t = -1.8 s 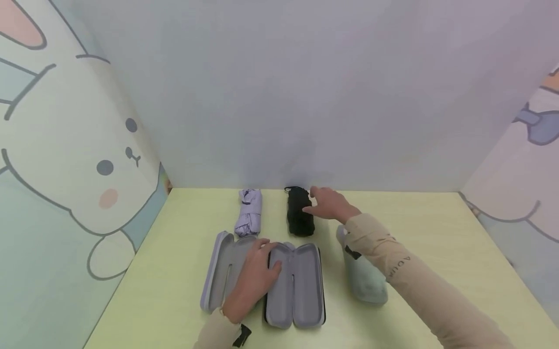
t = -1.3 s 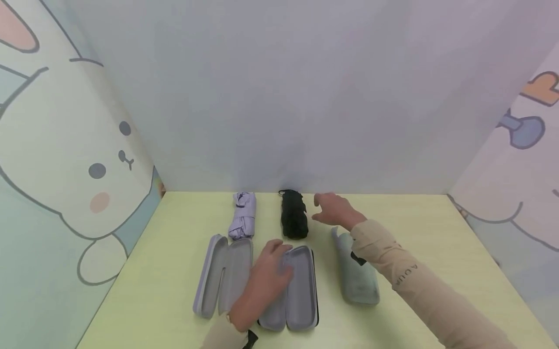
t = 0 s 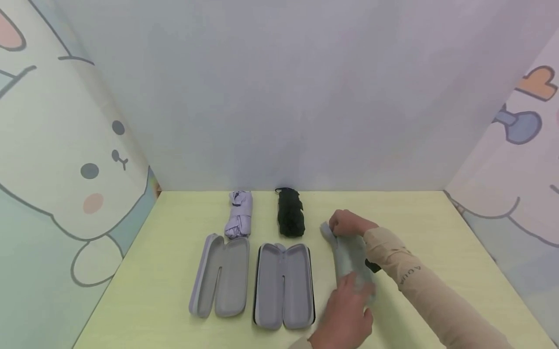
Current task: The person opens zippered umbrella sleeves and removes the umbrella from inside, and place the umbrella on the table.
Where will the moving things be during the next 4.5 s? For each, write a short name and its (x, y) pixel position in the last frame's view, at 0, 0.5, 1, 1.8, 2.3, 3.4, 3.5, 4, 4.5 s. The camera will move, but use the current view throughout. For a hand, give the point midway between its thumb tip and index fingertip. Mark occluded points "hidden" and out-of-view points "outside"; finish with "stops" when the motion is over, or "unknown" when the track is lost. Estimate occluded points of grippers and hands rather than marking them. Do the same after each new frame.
left hand: (376, 304) (381, 298) (381, 291) (367, 289) (366, 287) stops
right hand: (338, 235) (337, 234) (337, 234) (351, 236) unknown

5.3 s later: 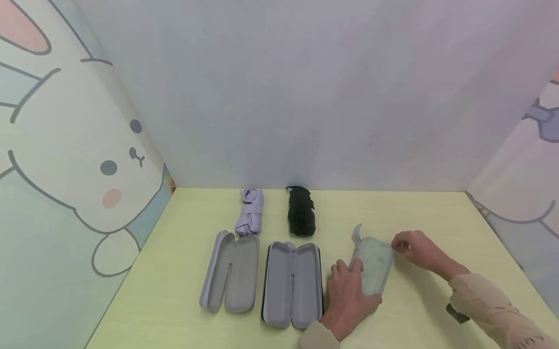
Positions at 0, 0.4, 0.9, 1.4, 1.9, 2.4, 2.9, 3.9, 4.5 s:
left hand: (375, 286) (376, 282) (380, 280) (381, 281) (382, 280) (383, 281) (376, 299) (383, 273) (383, 271)
right hand: (400, 251) (400, 253) (399, 257) (399, 264) (399, 268) (399, 271) (399, 272) (399, 274) (400, 277)

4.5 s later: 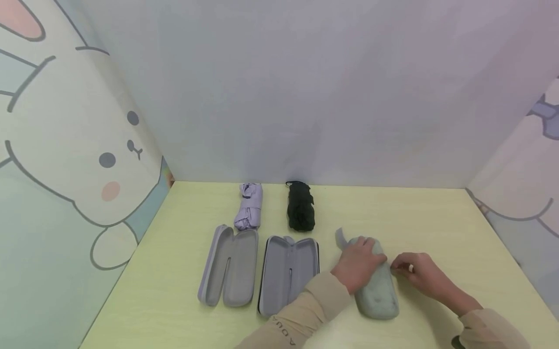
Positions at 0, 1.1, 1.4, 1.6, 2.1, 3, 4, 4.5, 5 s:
pale green zippered umbrella case: (374, 277) (380, 283) (381, 284) (382, 284) (382, 284) (385, 281) stops
left hand: (382, 267) (378, 273) (380, 274) (379, 276) stops
right hand: (398, 274) (403, 278) (405, 281) (408, 282) (414, 286) (425, 286) (429, 285) (434, 295) (434, 301)

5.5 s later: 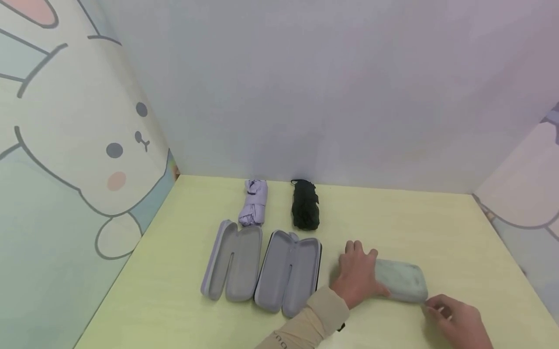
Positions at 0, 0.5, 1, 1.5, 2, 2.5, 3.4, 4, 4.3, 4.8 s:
pale green zippered umbrella case: (390, 279) (389, 280) (389, 280) (388, 280) (389, 280) (389, 281) (384, 293) (369, 288) (363, 285) (360, 285)
light teal folded umbrella: hidden hidden hidden hidden hidden hidden (387, 274) (375, 273) (372, 277) (371, 278)
left hand: (386, 281) (386, 281) (387, 280) (387, 282) (385, 281) (384, 286) (384, 298) (352, 272) (340, 262) (345, 255)
right hand: (434, 315) (423, 317) (406, 315) (393, 315) (390, 315) (400, 312) (416, 284) (387, 286) (382, 291) (379, 289)

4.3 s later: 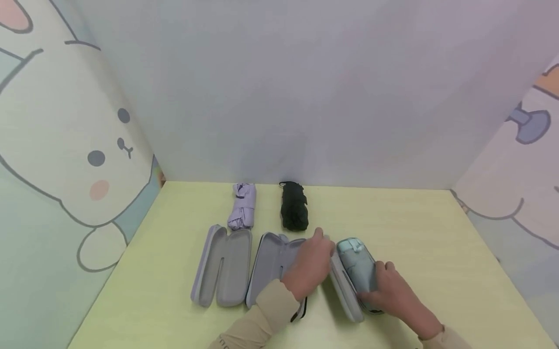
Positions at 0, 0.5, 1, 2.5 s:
light teal folded umbrella: (361, 272) (360, 274) (359, 276) (346, 209)
right hand: (371, 285) (368, 284) (365, 275) (352, 209)

